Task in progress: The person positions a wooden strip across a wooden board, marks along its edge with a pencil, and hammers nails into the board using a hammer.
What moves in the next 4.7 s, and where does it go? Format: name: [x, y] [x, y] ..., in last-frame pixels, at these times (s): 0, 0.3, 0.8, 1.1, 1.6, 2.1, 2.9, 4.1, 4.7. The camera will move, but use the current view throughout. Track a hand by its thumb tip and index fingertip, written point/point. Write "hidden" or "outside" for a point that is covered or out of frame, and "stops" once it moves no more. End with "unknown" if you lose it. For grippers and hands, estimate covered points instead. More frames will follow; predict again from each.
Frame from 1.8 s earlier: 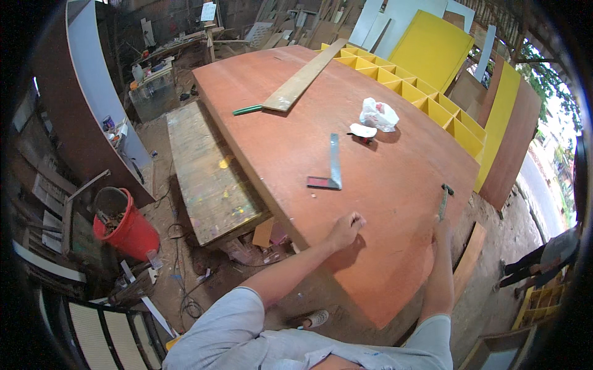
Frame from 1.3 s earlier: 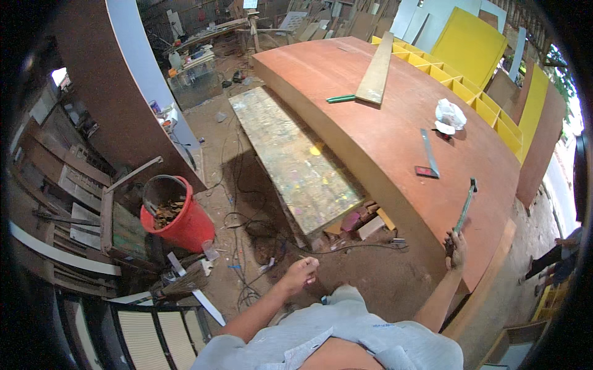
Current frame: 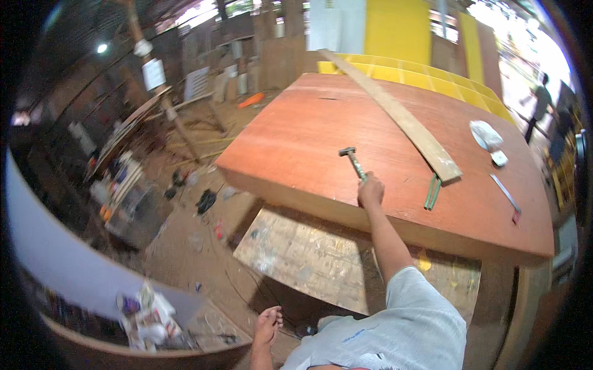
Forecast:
hammer with worn green handle: [356, 164] [354, 158] [358, 163] [350, 161] [332, 160] [331, 161] [325, 161] [264, 177] [263, 167]
left hand: [274, 310]/[280, 308] [229, 264]/[234, 266] [238, 180]/[240, 183] [263, 147]/[264, 150] [270, 147]/[272, 148] [273, 145]/[274, 147] [289, 122]/[291, 121] [283, 155]/[285, 157] [280, 158]/[283, 157]
right hand: [363, 181]/[368, 179] [359, 179]/[366, 175] [360, 185]/[367, 182] [338, 182]/[346, 181] [317, 177]/[325, 178] [318, 176]/[323, 179] [308, 175]/[314, 177] [244, 185]/[252, 186] [241, 178]/[248, 176]

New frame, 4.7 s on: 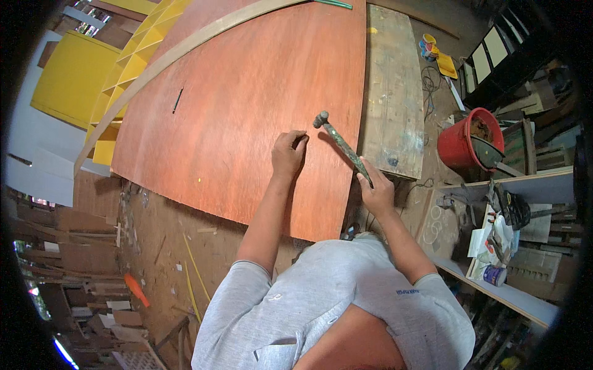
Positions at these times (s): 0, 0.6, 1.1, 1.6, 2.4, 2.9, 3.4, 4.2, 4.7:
hammer with worn green handle: [340, 142] [326, 145] [329, 143] [328, 140] [338, 144] [332, 144] [346, 141] [333, 143] [331, 144]
left hand: [304, 137]/[301, 132] [305, 137]/[298, 122] [292, 140]/[292, 122] [292, 139]/[291, 124] [301, 209]/[297, 208] [304, 208]/[300, 207] [306, 208]/[302, 207] [306, 206]/[302, 204] [259, 224]/[256, 221]
right hand: [360, 176]/[363, 157] [353, 176]/[350, 158] [355, 177]/[348, 159] [359, 177]/[349, 160] [371, 176]/[357, 159] [368, 178]/[354, 161] [370, 177]/[358, 160] [365, 178]/[352, 159] [358, 177]/[349, 159]

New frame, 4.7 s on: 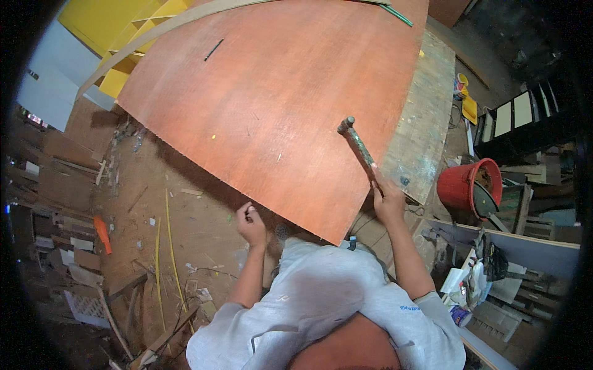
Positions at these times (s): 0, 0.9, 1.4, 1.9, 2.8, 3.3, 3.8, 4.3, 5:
hammer with worn green handle: [359, 145] [327, 126] [327, 127] [325, 123] [308, 110] [312, 107] [312, 100] [305, 117] [312, 116]
left hand: [259, 202]/[256, 199] [283, 109]/[284, 105] [282, 102]/[282, 97] [286, 104]/[284, 94] [286, 106]/[281, 90] [285, 105]/[280, 89] [269, 107]/[267, 87] [268, 109]/[269, 87] [258, 115]/[258, 108]
right hand: [375, 185]/[374, 165] [343, 159]/[342, 140] [344, 162]/[342, 144] [342, 158]/[340, 139] [333, 146]/[327, 125] [331, 147]/[327, 126] [332, 145]/[327, 124] [329, 151]/[320, 132] [330, 156]/[322, 134]

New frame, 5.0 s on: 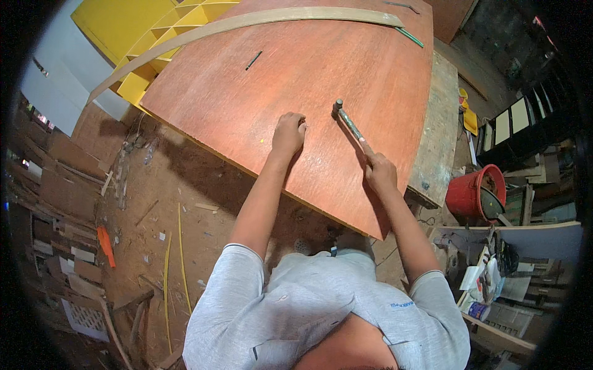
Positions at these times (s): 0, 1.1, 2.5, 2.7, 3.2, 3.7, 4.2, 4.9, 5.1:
hammer with worn green handle: [351, 126] [317, 107] [312, 102] [308, 105] [313, 99] [308, 107] [321, 102] [305, 107] [305, 106]
left hand: [301, 123]/[301, 117] [283, 95]/[287, 91] [289, 99]/[287, 93] [289, 100]/[288, 91] [290, 101]/[288, 87] [282, 100]/[283, 83] [281, 100]/[281, 84] [272, 94]/[274, 81] [270, 93]/[271, 83]
right hand: [367, 163]/[361, 142] [330, 140]/[330, 123] [329, 138]/[327, 120] [331, 141]/[325, 119] [331, 141]/[325, 117] [329, 143]/[322, 122] [328, 140]/[325, 118] [329, 144]/[318, 121] [330, 144]/[320, 121]

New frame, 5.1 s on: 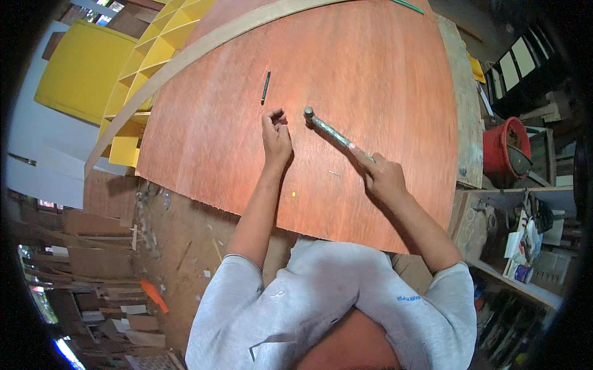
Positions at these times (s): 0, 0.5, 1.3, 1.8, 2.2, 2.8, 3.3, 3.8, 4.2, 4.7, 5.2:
hammer with worn green handle: [331, 131] [375, 132] [285, 129] [280, 120] [268, 127] [268, 124] [264, 115] [257, 124] [265, 123] [274, 113] [263, 127]
small metal nail: [335, 173] [290, 144] [239, 113] [242, 111] [243, 121] [246, 118] [246, 117] [248, 119] [249, 121] [251, 123] hidden
left hand: [282, 124]/[279, 110] [332, 179]/[330, 175] [247, 116]/[246, 112] [249, 115]/[248, 111] [251, 121]/[248, 108] [252, 121]/[248, 105] [247, 118]/[244, 102] [241, 120]/[238, 99] [238, 118]/[238, 99] [230, 113]/[229, 99] [226, 116]/[218, 96]
right hand: [370, 170]/[354, 148] [386, 176]/[390, 156] [313, 170]/[300, 146] [305, 161]/[293, 138] [299, 165]/[283, 141] [298, 163]/[282, 139] [292, 157]/[274, 134] [289, 160]/[270, 140] [300, 160]/[279, 137] [292, 161]/[277, 134] [293, 168]/[275, 143]

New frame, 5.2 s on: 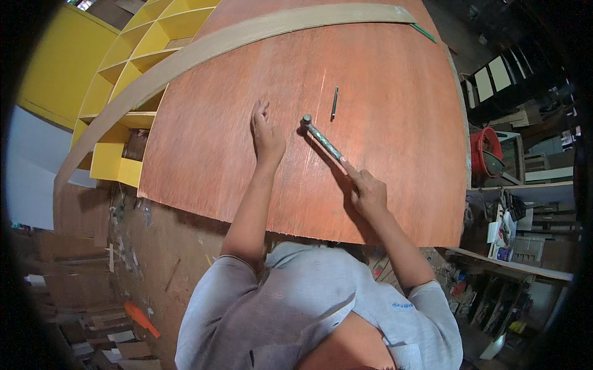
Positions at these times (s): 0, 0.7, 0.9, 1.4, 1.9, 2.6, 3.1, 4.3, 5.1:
hammer with worn green handle: [323, 142] [451, 194] [476, 241] [485, 238] [498, 194] [492, 127] [475, 93] [448, 17] outside
left hand: [272, 124]/[263, 99] [300, 128]/[281, 107] [334, 154]/[305, 136] [414, 182]/[390, 166] [413, 155]/[389, 159] [439, 120]/[423, 118] [429, 107]/[421, 108] [421, 23]/[420, 23] outside
right hand: [354, 184]/[344, 160] [444, 233]/[453, 220] [462, 268]/[469, 258] [478, 261]/[482, 251] [500, 212]/[501, 203] [497, 139]/[496, 131] [484, 103]/[480, 97] [457, 24]/[453, 21] outside

